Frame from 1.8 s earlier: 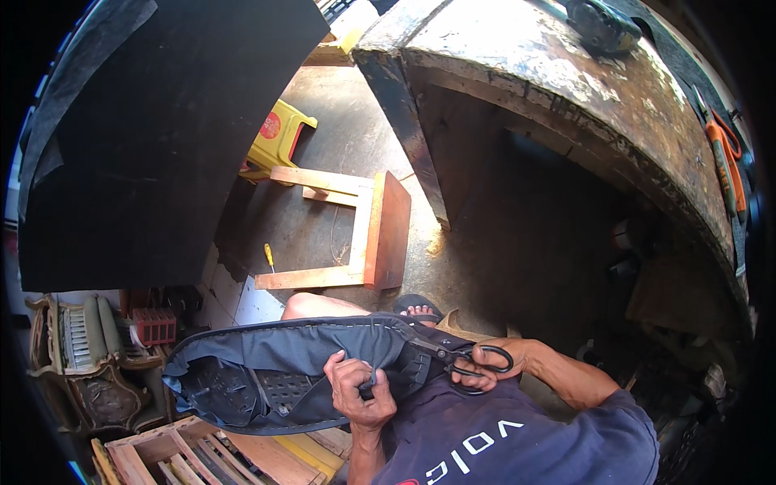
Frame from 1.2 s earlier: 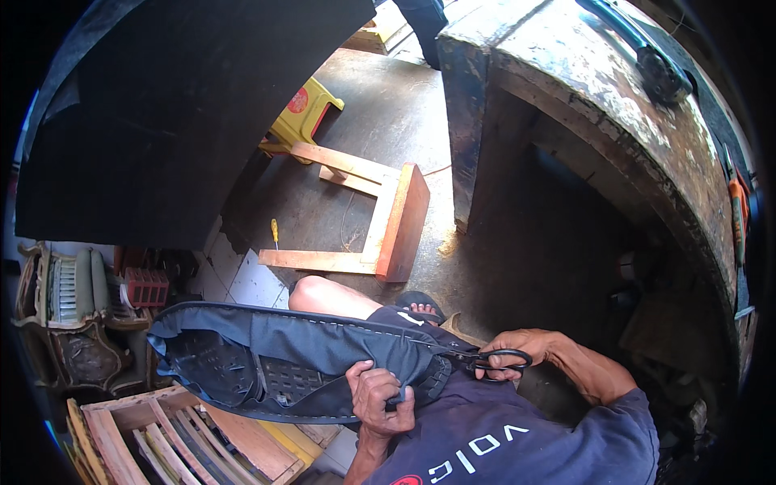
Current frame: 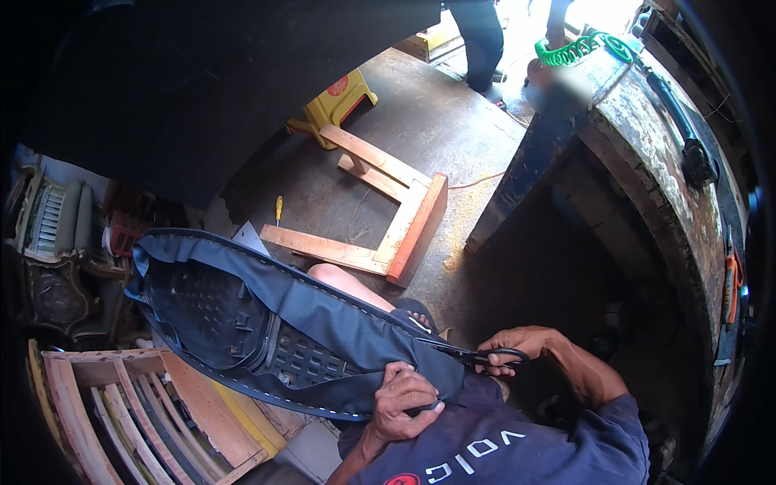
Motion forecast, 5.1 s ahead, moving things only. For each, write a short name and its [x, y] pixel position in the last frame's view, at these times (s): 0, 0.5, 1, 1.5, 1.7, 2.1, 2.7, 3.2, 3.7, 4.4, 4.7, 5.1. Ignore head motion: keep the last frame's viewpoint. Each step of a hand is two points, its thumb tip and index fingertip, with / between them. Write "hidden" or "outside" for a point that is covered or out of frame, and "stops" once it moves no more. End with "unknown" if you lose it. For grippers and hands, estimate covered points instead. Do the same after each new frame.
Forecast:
black motorcycle seat with vinyl cover: [286, 329] [280, 323] [281, 322] [280, 323] [280, 323] [280, 324] [278, 318] [278, 308] [276, 306] [278, 298] stops
large black scissors: [469, 355] [474, 350] [473, 355] [472, 358] [475, 356] [471, 348] [458, 335] [444, 329] [442, 326] [455, 299] [453, 293] [445, 290]
left hand: [437, 405]/[434, 402] [384, 390]/[391, 382] [371, 387]/[380, 379] [386, 397]/[392, 387] [398, 404]/[404, 392] [377, 404]/[387, 392] [386, 389]/[397, 383] [387, 403]/[399, 397] [392, 393]/[391, 383] [400, 336]/[384, 306] [400, 335]/[386, 304] [400, 334]/[388, 301]
right hand: [490, 361]/[482, 374] [497, 358]/[483, 372] [491, 359]/[482, 376] [496, 353]/[480, 377] [494, 349]/[477, 376] [483, 355]/[477, 367] [475, 344]/[476, 356] [460, 339]/[453, 349] [446, 347]/[453, 342] [462, 313]/[481, 313] [462, 303]/[477, 307] [467, 287]/[466, 304]

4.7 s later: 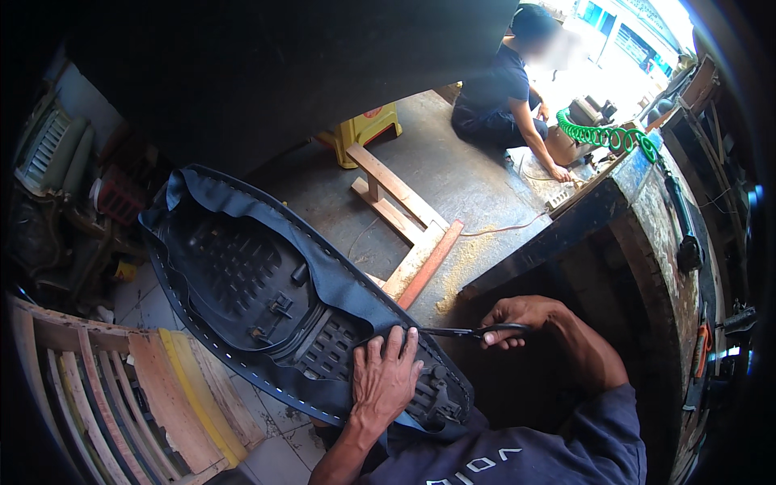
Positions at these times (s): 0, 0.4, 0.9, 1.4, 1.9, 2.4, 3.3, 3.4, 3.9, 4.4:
black motorcycle seat with vinyl cover: [299, 303] [299, 306] [316, 307] [316, 302] [303, 302] [296, 302] [285, 298] stops
large black scissors: [473, 332] [459, 329] [554, 283] [710, 329] [705, 348] [705, 348] hidden hidden hidden hidden
blue pneumatic staple gun with green coiled hose: [683, 227] [683, 227] [683, 227] [683, 227] [688, 231] [675, 155] [454, 318] [452, 319] [452, 322] [666, 143]
left hand: [419, 364]/[412, 333] [418, 362]/[412, 330] [410, 369]/[403, 339] [395, 383]/[395, 353] [398, 380]/[392, 357] [398, 371]/[391, 351] [403, 369]/[393, 349] [403, 371]/[394, 350] stops
right hand: [484, 341]/[489, 347] [481, 329]/[475, 344] [550, 314]/[563, 296] [719, 304]/[727, 288] [677, 217]/[676, 218] [670, 172]/[666, 155] [478, 317]/[452, 307] [474, 318]/[450, 308] [470, 318]/[446, 308] [660, 156]/[647, 155]

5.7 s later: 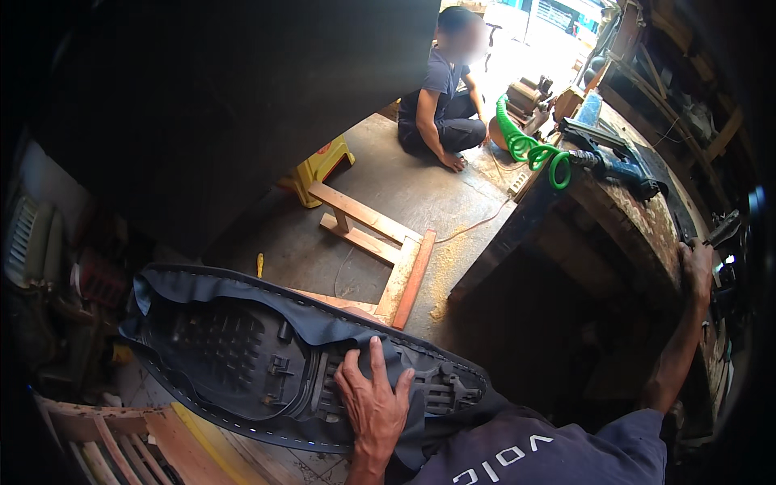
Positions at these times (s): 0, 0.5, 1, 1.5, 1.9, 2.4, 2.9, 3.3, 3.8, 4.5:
black motorcycle seat with vinyl cover: [303, 361] [304, 359] [306, 359] [304, 362] [304, 355] [287, 352] stops
large black scissors: [687, 249] [710, 252] [456, 359] [455, 357] [436, 345] [377, 320] [328, 305] [281, 294] [222, 283] [281, 251]
left hand: [408, 378]/[379, 346] [390, 366]/[380, 355] [394, 374]/[387, 361] [395, 374]/[388, 360] [399, 373]/[392, 361] [406, 385]/[400, 369] [410, 391]/[407, 375] [421, 394]/[420, 378] [432, 398]/[435, 384] [267, 479]/[279, 470]
right hand: [686, 246]/[694, 242] [716, 246]/[730, 240] [464, 370]/[466, 373] [467, 368]/[468, 370] [447, 354]/[451, 358] [382, 327]/[392, 336] [335, 305]/[358, 315] [292, 287]/[321, 298] [224, 278]/[258, 284] [291, 253]/[304, 253]

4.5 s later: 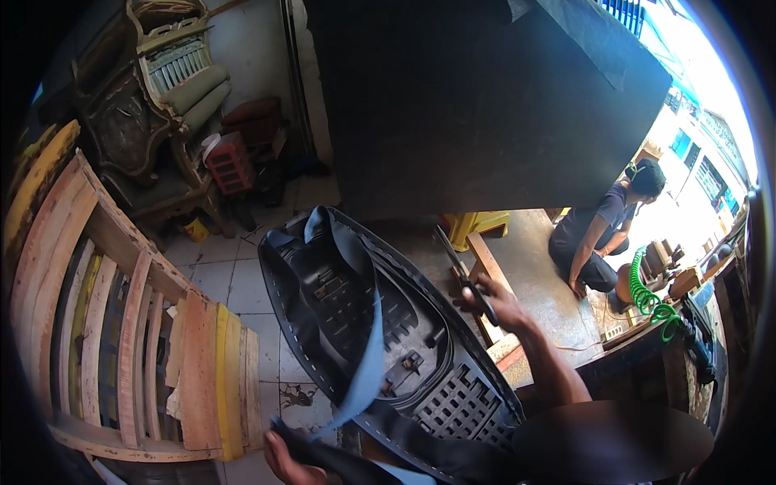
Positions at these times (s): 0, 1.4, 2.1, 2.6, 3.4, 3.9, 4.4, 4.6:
black motorcycle seat with vinyl cover: [390, 349] [465, 402] [425, 388] [417, 392] [420, 386] stops
large black scissors: [464, 276] [501, 409] [358, 338] [311, 335] hidden hidden hidden hidden
blue pneumatic staple gun with green coiled hose: [698, 346] [698, 346] [692, 328] [631, 298] [503, 409] [499, 410] [502, 418] [502, 416]
left hand: [278, 435]/[294, 435] [452, 448]/[430, 384] [380, 357]/[375, 342] [328, 343]/[328, 331] [375, 391]/[369, 371] stops
right hand: [465, 283]/[460, 288] [488, 447]/[510, 417] [701, 324]/[700, 335] [615, 342]/[629, 328] [510, 426]/[509, 406] [506, 424]/[506, 409] [508, 432]/[508, 415] [506, 431]/[506, 416]

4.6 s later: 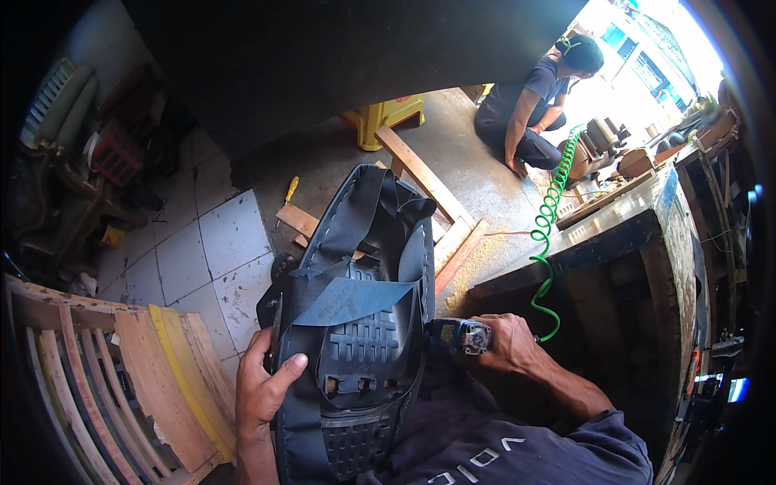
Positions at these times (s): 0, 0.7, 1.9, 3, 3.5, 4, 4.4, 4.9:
black motorcycle seat with vinyl cover: [356, 327] [357, 330] [428, 342] [365, 307] [378, 310] [389, 319] [381, 332] [388, 336]
large black scissors: hidden hidden [398, 351] [441, 315] [447, 323] [455, 317] [468, 303] [484, 311]
blue pneumatic staple gun with green coiled hose: [464, 335] [485, 315] [687, 270] stops
left hand: [304, 356]/[292, 329] [299, 355]/[289, 328] [402, 367]/[436, 358] [415, 260]/[407, 285] [418, 262]/[422, 286] [444, 281]/[448, 303] [457, 311]/[447, 331] [479, 345]/[469, 341]
right hand: [473, 352]/[469, 332] [492, 331]/[488, 317] [516, 376]/[514, 343] [448, 325]/[429, 341] [457, 340]/[435, 352] [464, 328]/[440, 344] [480, 315]/[458, 332] [499, 320]/[476, 340]

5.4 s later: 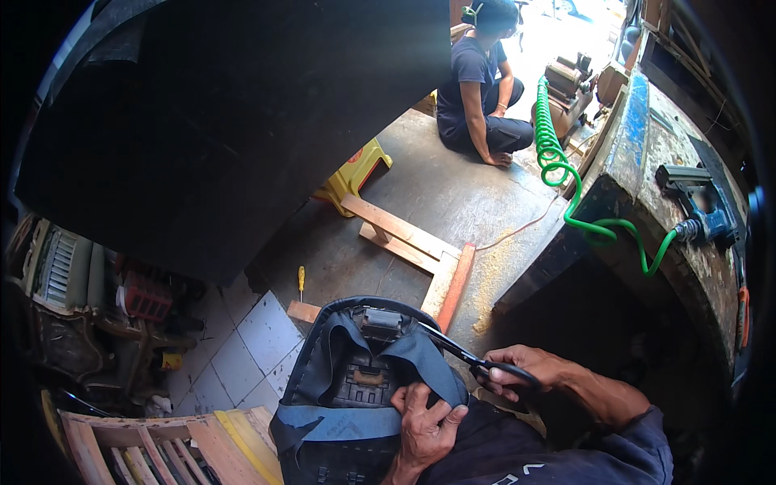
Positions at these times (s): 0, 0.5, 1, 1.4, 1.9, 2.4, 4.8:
black motorcycle seat with vinyl cover: [361, 412] [361, 418] [370, 416] [371, 415] [374, 416] [375, 416] [395, 399]
large black scissors: [474, 361] [480, 360] [484, 362] [489, 363] [478, 356] [482, 353] [742, 289]
left hand: [468, 409]/[458, 404] [472, 420]/[460, 419] [484, 419]/[473, 417] [486, 416]/[477, 414] [489, 423]/[481, 418] [489, 429]/[480, 424] [327, 375]/[309, 339]
right hand: [484, 376]/[480, 382] [497, 372]/[487, 380] [518, 366]/[489, 391] [533, 364]/[493, 392] [511, 358]/[484, 379] [517, 358]/[489, 376] unknown

